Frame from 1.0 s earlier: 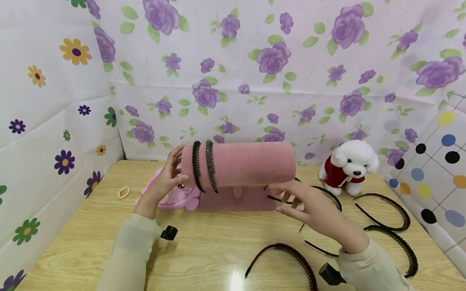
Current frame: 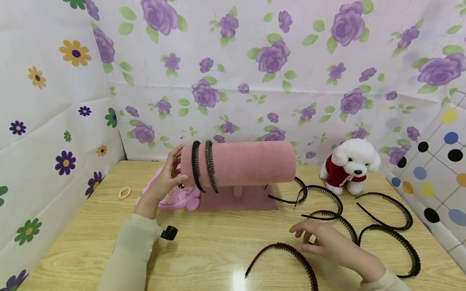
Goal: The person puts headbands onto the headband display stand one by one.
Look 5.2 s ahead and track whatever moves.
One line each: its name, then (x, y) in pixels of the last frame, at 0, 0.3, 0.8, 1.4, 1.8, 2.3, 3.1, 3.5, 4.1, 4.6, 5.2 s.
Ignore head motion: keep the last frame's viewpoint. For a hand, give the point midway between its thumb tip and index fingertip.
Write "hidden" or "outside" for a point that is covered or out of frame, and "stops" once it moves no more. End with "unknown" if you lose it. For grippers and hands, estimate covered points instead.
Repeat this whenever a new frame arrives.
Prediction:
dark red toothed headband: (294, 251) (294, 251) (294, 251) (297, 250) (298, 247) (300, 242) (310, 224) (318, 206) (328, 185) (326, 169) (313, 154)
right hand: (290, 238) (292, 247) (292, 252) (295, 253) (296, 249) (299, 244) (302, 222) (308, 204) (316, 182) (313, 166) (299, 148)

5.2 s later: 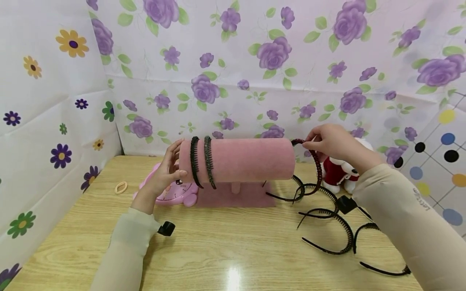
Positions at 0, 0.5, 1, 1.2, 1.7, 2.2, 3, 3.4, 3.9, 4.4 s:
dark red toothed headband: (313, 152) (303, 152) (294, 153) (292, 154) (291, 154) (291, 154) (290, 154) (286, 154) (282, 155) (277, 155)
right hand: (299, 146) (290, 141) (283, 142) (281, 142) (281, 143) (282, 144) (279, 150) (276, 150) (272, 150) (267, 149)

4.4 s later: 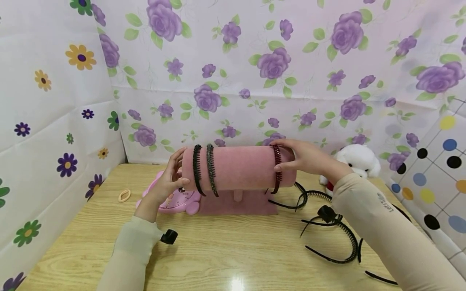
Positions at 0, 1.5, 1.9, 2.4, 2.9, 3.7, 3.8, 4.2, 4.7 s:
dark red toothed headband: (278, 162) (260, 162) (253, 161) (246, 162) (238, 162) (229, 162) (228, 162) (225, 162) (221, 162)
right hand: (268, 155) (250, 154) (244, 154) (236, 156) (227, 156) (219, 157) (219, 157) (216, 157) (213, 156)

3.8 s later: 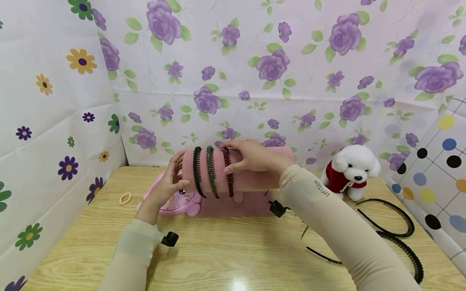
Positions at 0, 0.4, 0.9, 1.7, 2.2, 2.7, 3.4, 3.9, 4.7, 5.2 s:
right hand: (219, 159) (216, 159) (213, 158) (224, 155) (242, 157) (265, 167) (297, 179) (316, 188) (335, 202) (338, 208)

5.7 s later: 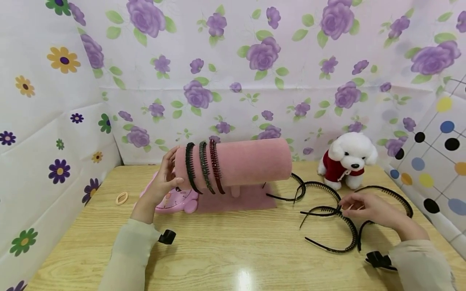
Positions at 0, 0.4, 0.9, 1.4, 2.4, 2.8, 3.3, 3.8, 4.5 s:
black toothed headband: (344, 216) (344, 216) (344, 216) (344, 215) (352, 217) (355, 215) (351, 209) (340, 195) (337, 176)
right hand: (336, 207) (336, 212) (336, 215) (338, 216) (341, 211) (339, 208) (333, 203) (328, 193) (323, 175)

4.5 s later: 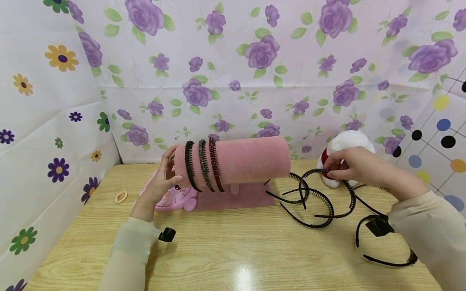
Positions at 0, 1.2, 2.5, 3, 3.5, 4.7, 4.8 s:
black toothed headband: (336, 174) (310, 141) (288, 153) (281, 155) (277, 154) (274, 155) (273, 155)
right hand: (322, 173) (296, 138) (273, 140) (269, 140) (269, 141) (267, 157) (266, 156)

